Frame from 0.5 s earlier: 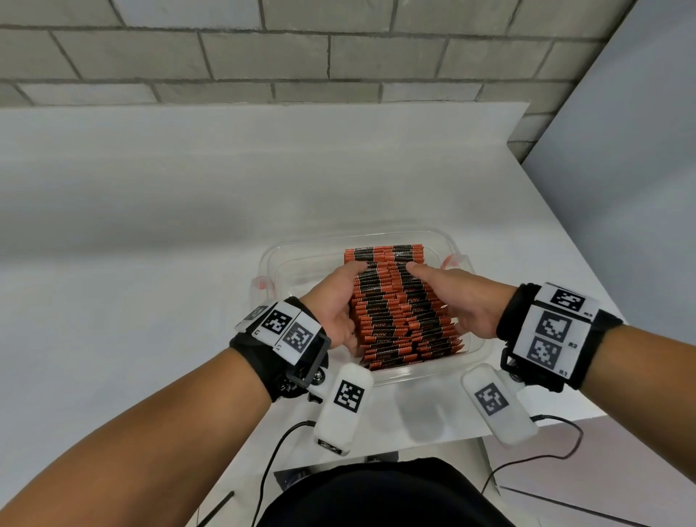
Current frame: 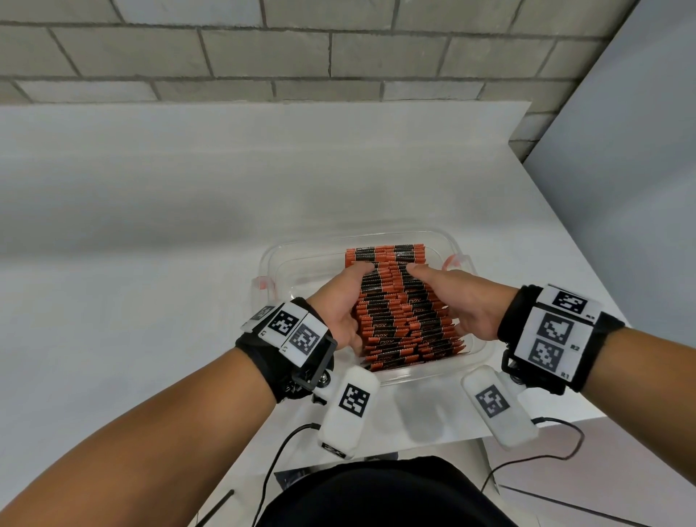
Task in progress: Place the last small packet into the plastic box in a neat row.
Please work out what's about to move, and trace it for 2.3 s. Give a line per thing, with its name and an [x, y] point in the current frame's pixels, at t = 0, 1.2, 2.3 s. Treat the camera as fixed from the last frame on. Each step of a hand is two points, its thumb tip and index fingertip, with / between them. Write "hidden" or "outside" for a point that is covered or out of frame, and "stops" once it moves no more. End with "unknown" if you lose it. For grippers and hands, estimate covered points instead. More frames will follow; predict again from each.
clear plastic box with red latches: [370, 302] [370, 302] [344, 179]
bunch of orange and black packets: [400, 309] [399, 307] [364, 176]
left hand: [377, 268]/[394, 288] [260, 312]/[255, 324] [277, 212]/[268, 199]
right hand: [405, 263]/[398, 294] [488, 317]/[499, 319] [425, 194]/[432, 190]

